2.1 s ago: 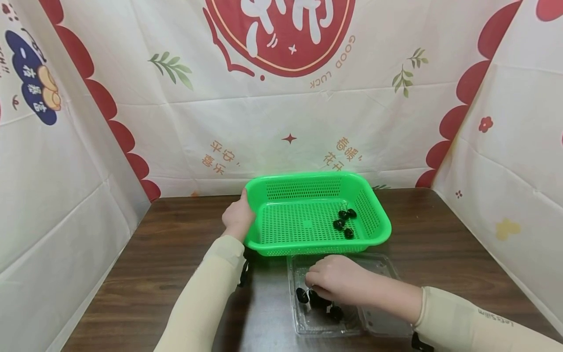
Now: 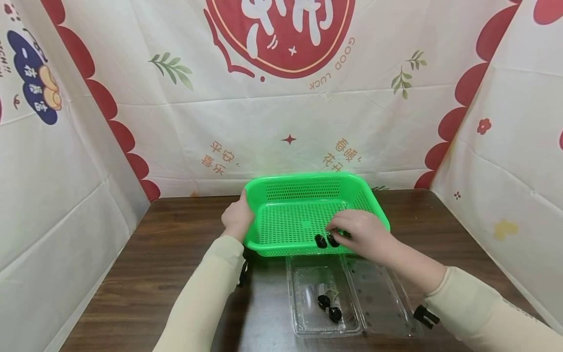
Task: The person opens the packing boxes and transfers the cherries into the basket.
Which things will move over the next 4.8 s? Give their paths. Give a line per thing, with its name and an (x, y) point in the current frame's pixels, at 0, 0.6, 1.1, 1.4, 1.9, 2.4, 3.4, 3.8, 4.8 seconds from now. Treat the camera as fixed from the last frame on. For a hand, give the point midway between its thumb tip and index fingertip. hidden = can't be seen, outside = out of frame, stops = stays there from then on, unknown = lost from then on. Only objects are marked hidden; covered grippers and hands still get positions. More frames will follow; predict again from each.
pair of dark cherries: (326, 241) (334, 225) (341, 219) (347, 220) (348, 220) (348, 222) (354, 226) stops
right hand: (339, 232) (348, 215) (353, 210) (357, 208) (360, 207) (361, 208) (364, 212) stops

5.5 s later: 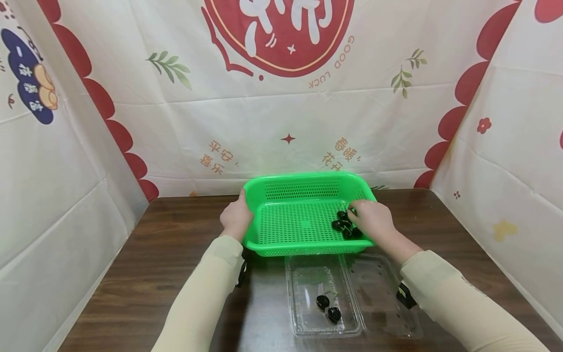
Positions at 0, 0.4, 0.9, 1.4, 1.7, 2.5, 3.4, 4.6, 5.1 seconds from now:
right hand: (358, 212) (353, 212) (347, 219) (340, 231) (337, 244) (337, 274) (345, 293) (340, 289) (337, 286)

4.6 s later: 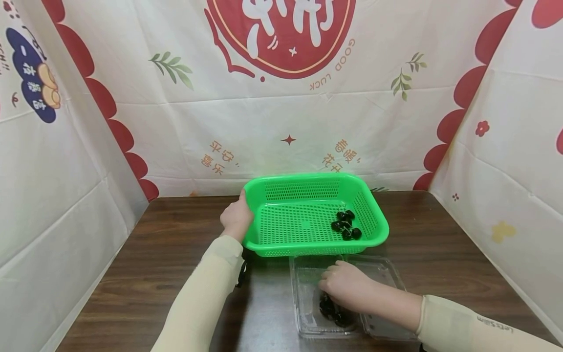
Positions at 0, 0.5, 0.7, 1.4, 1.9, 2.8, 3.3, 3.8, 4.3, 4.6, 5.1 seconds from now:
pair of dark cherries: (332, 309) (331, 308) (329, 307) (323, 296) (324, 291) (317, 281) (320, 266) (327, 244) (330, 227) (333, 225) (335, 226)
right hand: (340, 290) (336, 287) (334, 286) (334, 281) (334, 279) (328, 268) (332, 257) (338, 234) (343, 217) stops

